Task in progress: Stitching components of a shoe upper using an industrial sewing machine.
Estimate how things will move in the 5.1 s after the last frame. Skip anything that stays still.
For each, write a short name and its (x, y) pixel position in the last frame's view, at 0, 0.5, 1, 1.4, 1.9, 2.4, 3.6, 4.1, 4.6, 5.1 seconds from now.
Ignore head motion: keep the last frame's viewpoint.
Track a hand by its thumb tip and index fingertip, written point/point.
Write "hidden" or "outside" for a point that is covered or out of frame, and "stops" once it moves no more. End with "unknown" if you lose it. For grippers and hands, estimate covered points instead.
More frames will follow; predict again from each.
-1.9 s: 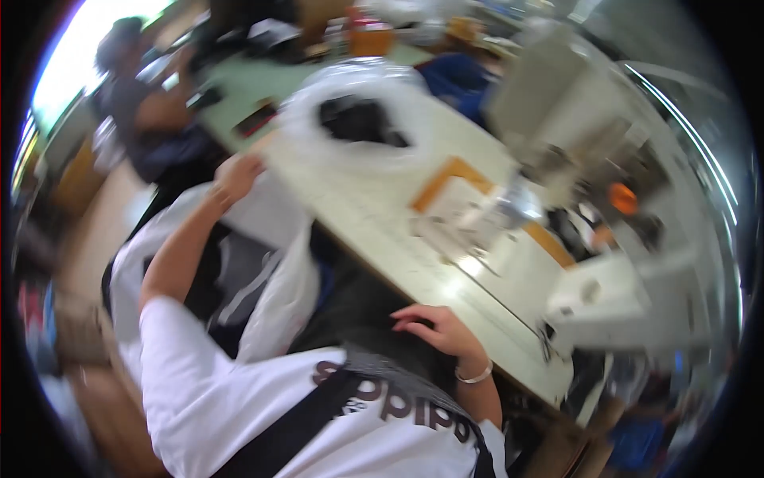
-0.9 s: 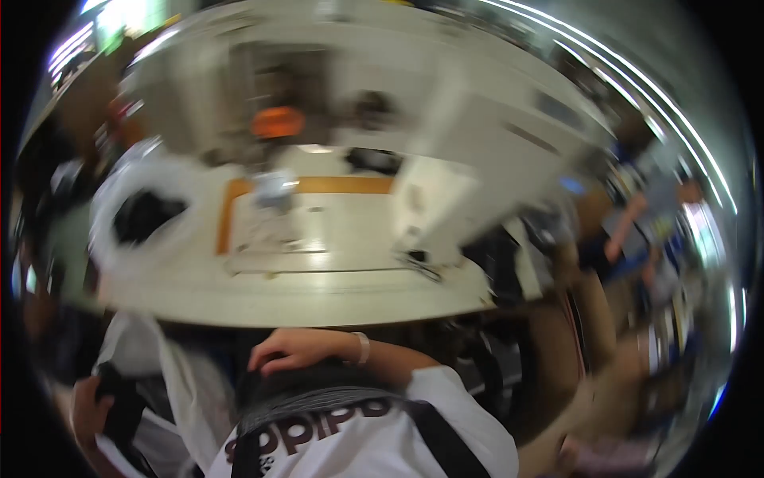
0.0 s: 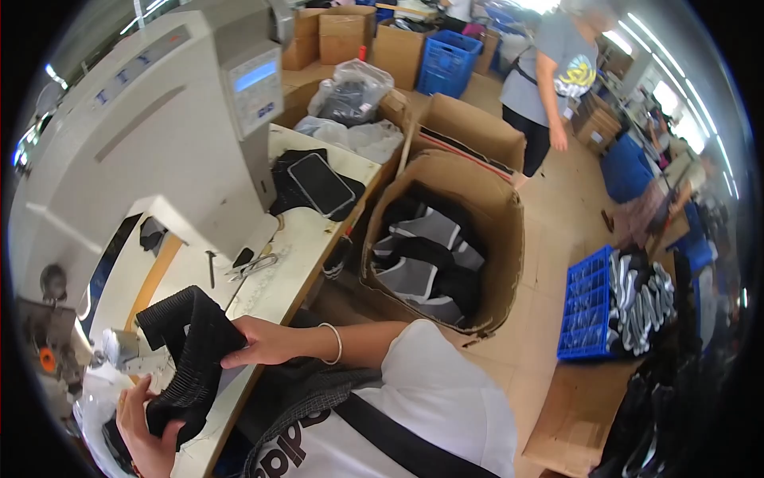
black and grey shoe upper: (193, 358) (207, 328) (212, 337) (205, 351) (201, 354) (201, 358) (230, 332) (235, 313) (234, 322) (232, 340)
left hand: (189, 423)/(146, 387) (146, 397)/(141, 354) (207, 408)/(206, 383) (198, 403)/(195, 365) (186, 410)/(184, 357) (192, 416)/(180, 368) (190, 368)/(207, 358) (177, 353)/(184, 346) (230, 372)/(215, 348) (199, 365)/(209, 379)
right hand: (224, 367)/(212, 354) (243, 316)/(226, 302) (244, 314)/(227, 303) (232, 321)/(216, 313) (227, 327)/(210, 316) (230, 327)/(213, 319) (260, 294)/(241, 281) (269, 278)/(250, 251) (247, 280)/(236, 266) (242, 318)/(272, 309)

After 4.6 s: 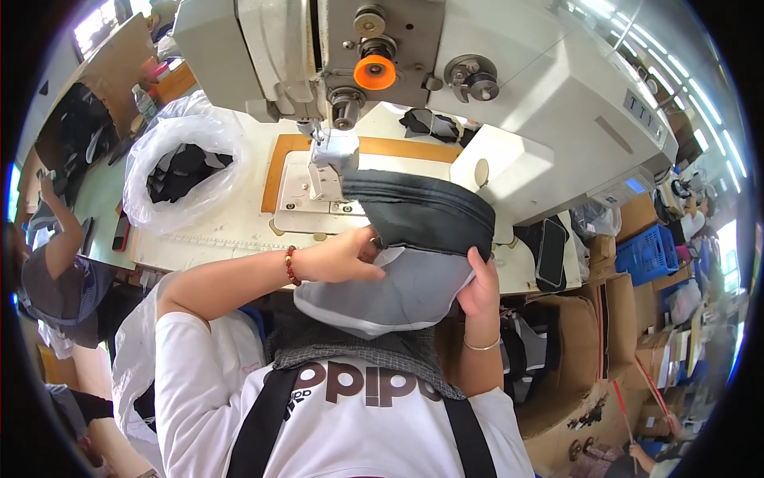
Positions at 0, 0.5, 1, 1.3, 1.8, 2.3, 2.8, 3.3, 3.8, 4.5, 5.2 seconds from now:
black and grey shoe upper: (412, 249) (386, 252) (372, 265) (367, 264) (349, 283) (349, 286) (368, 283) (368, 283) (368, 283) (365, 277) (343, 248)
metal thread snips: (477, 246) (477, 246) (471, 240) (483, 239) (326, 234) (310, 225) (472, 255) (494, 260) stops
left hand: (381, 276)/(386, 246) (352, 236)/(337, 248) (311, 240)/(317, 253) (297, 237)/(301, 253) (295, 238)/(294, 259) (298, 235)/(294, 254) (323, 226)/(316, 243) (464, 225)/(452, 243) (460, 283)/(478, 260) (362, 258)/(403, 251) (322, 230)/(310, 224)
right hand: (471, 249)/(466, 228) (422, 255)/(441, 275) (470, 250)/(478, 234) (492, 251)/(493, 239) (336, 249)/(343, 231) (318, 233)/(328, 219) (467, 263)/(479, 261) (427, 305)/(419, 277) (564, 303)/(551, 322) (632, 464)/(646, 469) (580, 396)/(592, 393)

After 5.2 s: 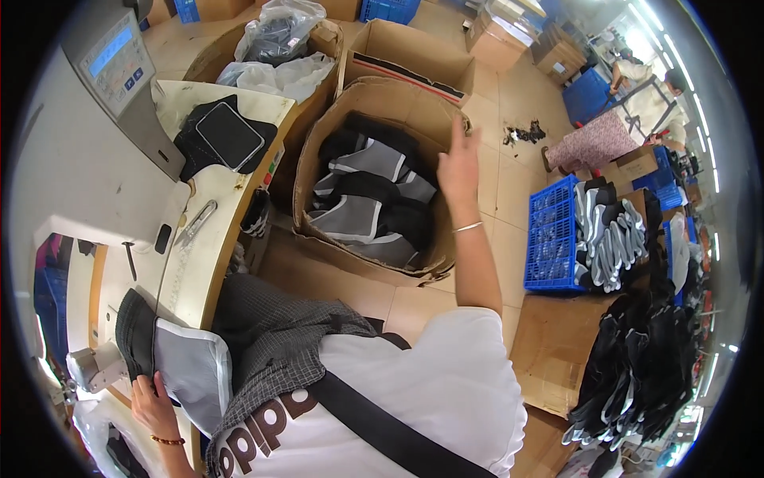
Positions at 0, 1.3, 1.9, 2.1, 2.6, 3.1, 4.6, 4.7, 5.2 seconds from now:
black and grey shoe upper: (173, 358) (163, 363) (140, 344) (152, 356) (166, 404) (180, 359) (125, 378) (126, 382) (126, 386)
left hand: (154, 375)/(148, 385) (180, 403)/(174, 391) (133, 357)/(139, 347) (136, 371)/(133, 357) (159, 431)/(158, 402) (109, 384)/(117, 373) (118, 368)/(133, 364) stops
right hand: (449, 146)/(455, 131) (176, 316)/(149, 298) (192, 272)/(163, 229) (192, 218)/(159, 243) (135, 333)/(149, 341) (98, 309)/(103, 310) (91, 350)/(80, 334) (91, 352)/(79, 340) (86, 349)/(82, 353)

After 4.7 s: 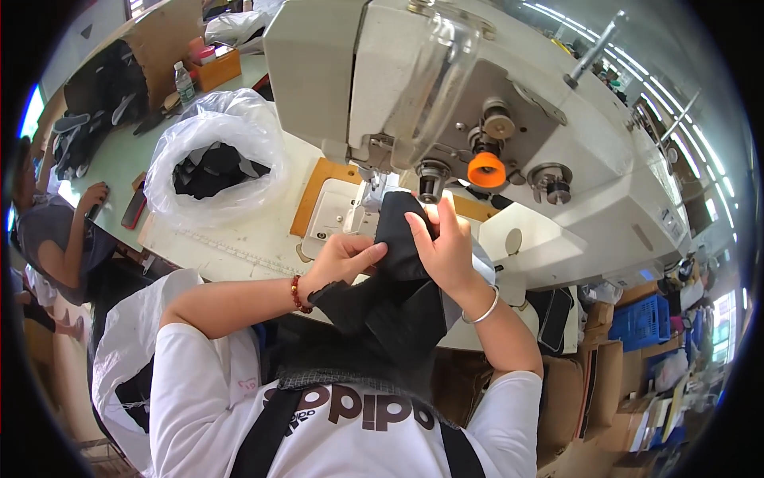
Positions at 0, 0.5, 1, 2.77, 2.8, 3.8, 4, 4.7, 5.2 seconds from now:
black and grey shoe upper: (400, 281) (391, 276) (398, 269) (393, 269) stops
small black fabric panel: hidden hidden hidden (287, 242) (287, 243) (307, 296) (334, 315) (339, 306) (340, 297)
left hand: (383, 246)/(384, 266) (377, 236)/(375, 257) (385, 264)/(381, 254) (272, 256)/(277, 232) (270, 255)/(276, 232) (303, 251)/(316, 239) (318, 288)/(329, 275) (318, 330)/(347, 300) (311, 308)/(336, 284)
right hand: (407, 215)/(419, 199) (403, 202)/(397, 193) stops

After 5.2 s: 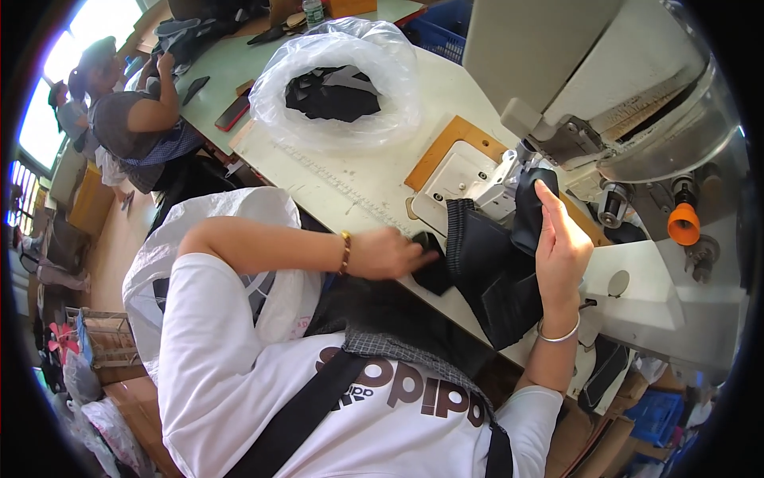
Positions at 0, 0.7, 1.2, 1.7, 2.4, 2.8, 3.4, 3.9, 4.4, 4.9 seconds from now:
black and grey shoe upper: (499, 263) (496, 261) (500, 262) (514, 285) (507, 282) (505, 285) (501, 292) (503, 305) stops
small black fabric panel: (430, 265) (396, 245) (268, 186) (350, 199) (513, 234) (503, 225) (498, 229) (498, 251) (488, 249) (489, 251)
left hand: (396, 266)/(431, 251) (357, 246)/(387, 232) (258, 202)/(258, 200) (475, 247)/(515, 269) (506, 204)/(525, 191) (502, 207)/(530, 198) (494, 193)/(522, 195) (501, 209)/(521, 204) (491, 215)/(506, 206) (494, 216)/(505, 207)
right hand: (545, 210)/(538, 182) (541, 207)/(535, 180) (539, 209)/(534, 176) (536, 207)/(529, 179) (542, 208)/(537, 196) (540, 214)/(539, 203) (541, 208)/(537, 189) (526, 229)/(523, 205) (524, 240)/(529, 213) (523, 238)/(532, 222)

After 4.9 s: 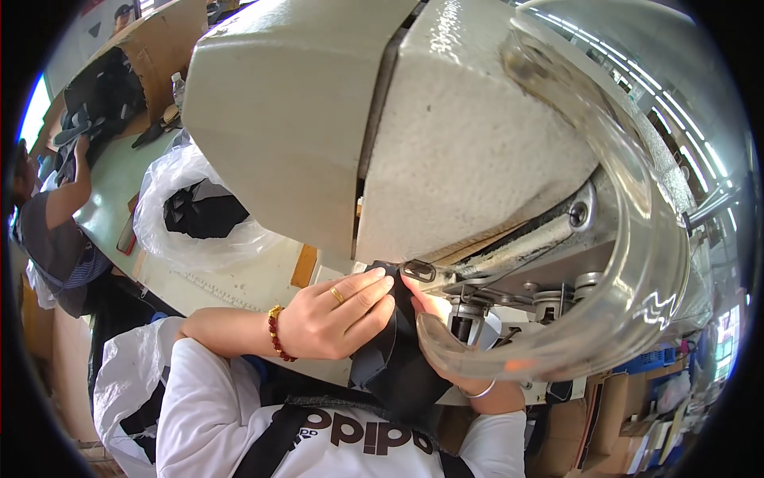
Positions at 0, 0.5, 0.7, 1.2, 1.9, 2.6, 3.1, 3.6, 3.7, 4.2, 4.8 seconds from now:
black and grey shoe upper: (412, 376) (412, 378) (413, 379) (406, 379) (412, 383) (407, 375) (404, 377) (396, 358) (394, 358) (386, 355) (379, 358)
small black fabric panel: (377, 347) (379, 345) (380, 344) (373, 337) (369, 336) (365, 331) (363, 331) (355, 326) (351, 327) (306, 304) (307, 295)
left hand: (373, 310)/(380, 300) (372, 308)/(387, 292) (371, 304)/(384, 290) (368, 304)/(383, 287) (364, 300)/(376, 286) (369, 293)/(382, 279) (365, 297)/(378, 285) (364, 287)/(382, 278) (362, 288)/(382, 280) (342, 319)/(355, 287) (298, 311)/(317, 294)
right hand: (416, 311)/(420, 292) (415, 315)/(416, 296) (414, 317)/(414, 296) (412, 311)/(407, 280) (414, 296)/(407, 268) (413, 292)/(407, 264) (413, 296)/(406, 270) (409, 310)/(418, 278) (407, 312)/(420, 278) (370, 334)/(382, 305) (352, 330)/(358, 313)

